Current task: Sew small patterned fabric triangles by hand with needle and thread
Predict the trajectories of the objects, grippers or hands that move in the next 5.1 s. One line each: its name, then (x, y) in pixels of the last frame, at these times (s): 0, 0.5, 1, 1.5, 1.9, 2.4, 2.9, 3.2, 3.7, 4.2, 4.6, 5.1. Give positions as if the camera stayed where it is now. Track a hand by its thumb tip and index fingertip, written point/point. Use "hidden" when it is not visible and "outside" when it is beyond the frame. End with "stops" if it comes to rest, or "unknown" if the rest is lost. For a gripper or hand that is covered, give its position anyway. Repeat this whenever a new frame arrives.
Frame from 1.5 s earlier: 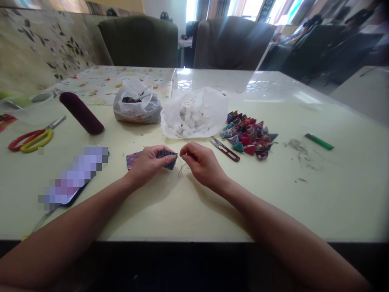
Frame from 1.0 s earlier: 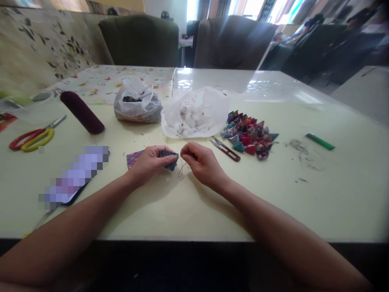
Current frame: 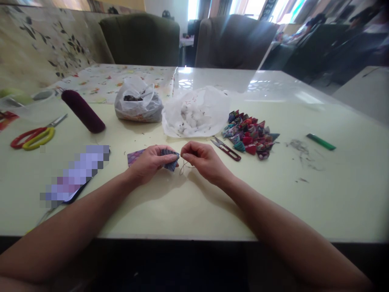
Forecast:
small blue patterned fabric piece: (171, 161) (172, 162) (170, 159) (171, 157) (172, 159) (172, 160) (174, 167) (163, 151) (152, 147) (158, 147) (173, 158) (174, 158)
sewing needle with dark thread: (181, 155) (180, 156) (183, 153) (184, 152) (179, 153) (176, 158) (199, 140) (220, 122) (273, 109) (220, 134) (180, 153) (188, 143)
left hand: (179, 156)/(176, 158) (181, 159)/(177, 160) (178, 154)/(175, 156) (178, 154)/(175, 156) (179, 158)/(178, 160) (176, 163)/(172, 168) (176, 161)/(175, 167) (170, 147)/(167, 150) (160, 138)/(155, 139) (167, 141)/(162, 141) (181, 155)/(175, 154) (178, 152)/(176, 154)
right hand: (182, 156)/(184, 159) (181, 156)/(184, 159) (185, 153)/(187, 156) (184, 152)/(185, 156) (183, 153)/(181, 156) (182, 158)/(179, 163) (178, 163)/(175, 170) (221, 118)/(226, 121) (266, 105)/(269, 109) unknown

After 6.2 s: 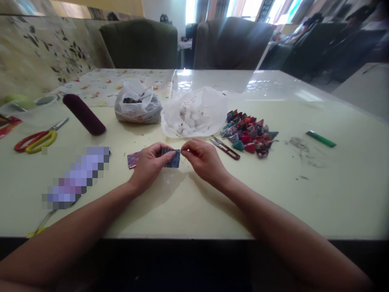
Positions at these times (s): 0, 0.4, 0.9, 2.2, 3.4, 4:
small blue patterned fabric piece: (173, 158) (173, 158) (174, 158) (174, 159) (175, 162) (177, 166)
left hand: (178, 153)/(173, 153) (177, 154)/(173, 155) (178, 154)/(173, 154) (179, 154)/(175, 153) (179, 156)/(176, 157) (181, 158)/(179, 160)

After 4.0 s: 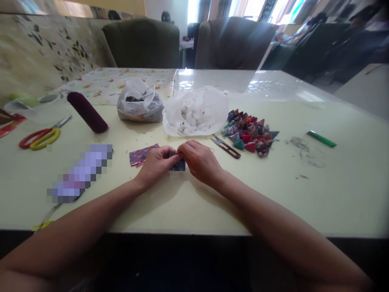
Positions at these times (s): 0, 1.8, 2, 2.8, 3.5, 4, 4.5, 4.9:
small blue patterned fabric piece: (179, 163) (159, 142) (160, 142) (178, 154) (176, 154) (174, 153) stops
left hand: (183, 155)/(180, 158) (160, 136)/(156, 137) (161, 135)/(157, 136) (179, 149)/(176, 149) (181, 152)/(178, 149) (180, 149)/(177, 150) stops

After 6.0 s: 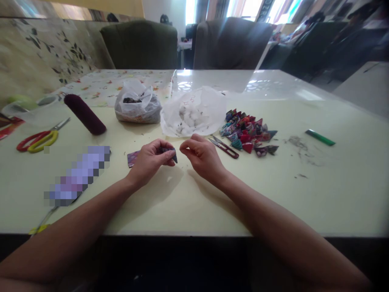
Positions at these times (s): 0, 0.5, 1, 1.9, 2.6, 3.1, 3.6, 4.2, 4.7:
small blue patterned fabric piece: (172, 155) (174, 156) (176, 161) (135, 124) (177, 164) (166, 147) (161, 144) stops
sewing needle with dark thread: (179, 149) (180, 151) (179, 155) (195, 131) (174, 155) (214, 121) (286, 102) (312, 104) (312, 103)
left hand: (178, 152)/(173, 150) (178, 152)/(175, 152) (179, 158)/(177, 157) (132, 119)/(126, 119) (180, 159)/(178, 162) (170, 144)/(169, 144) (164, 139)/(162, 140) stops
right hand: (184, 149)/(182, 155) (184, 149)/(182, 154) (181, 154)/(182, 158) (196, 132)/(196, 135) (179, 155)/(176, 164) (212, 119)/(216, 121) (275, 98)/(279, 101) (301, 103)/(307, 101) (299, 103)/(305, 100)

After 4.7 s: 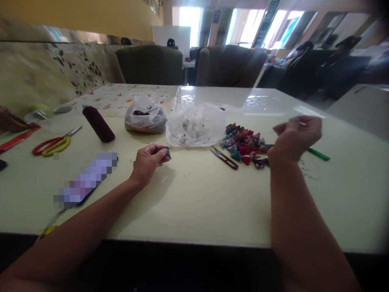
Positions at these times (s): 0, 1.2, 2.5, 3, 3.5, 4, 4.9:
small blue patterned fabric piece: (167, 152) (175, 162) (176, 164) (177, 164) (177, 165) (177, 166) (179, 160)
sewing needle with dark thread: (301, 122) (182, 158) (182, 159) (181, 159) (180, 158) (180, 159) (187, 151)
left hand: (170, 149)/(167, 149) (179, 159)/(175, 159) (178, 161)/(176, 162) (181, 160)/(179, 161) (179, 160)/(179, 161) (180, 160)/(179, 161) (178, 159)/(176, 157)
right hand: (290, 122)/(295, 120) (187, 159)/(184, 163) (187, 160)/(185, 166) (187, 159)/(182, 162) (187, 159)/(180, 161) (186, 159)/(180, 160) (192, 152)/(190, 155)

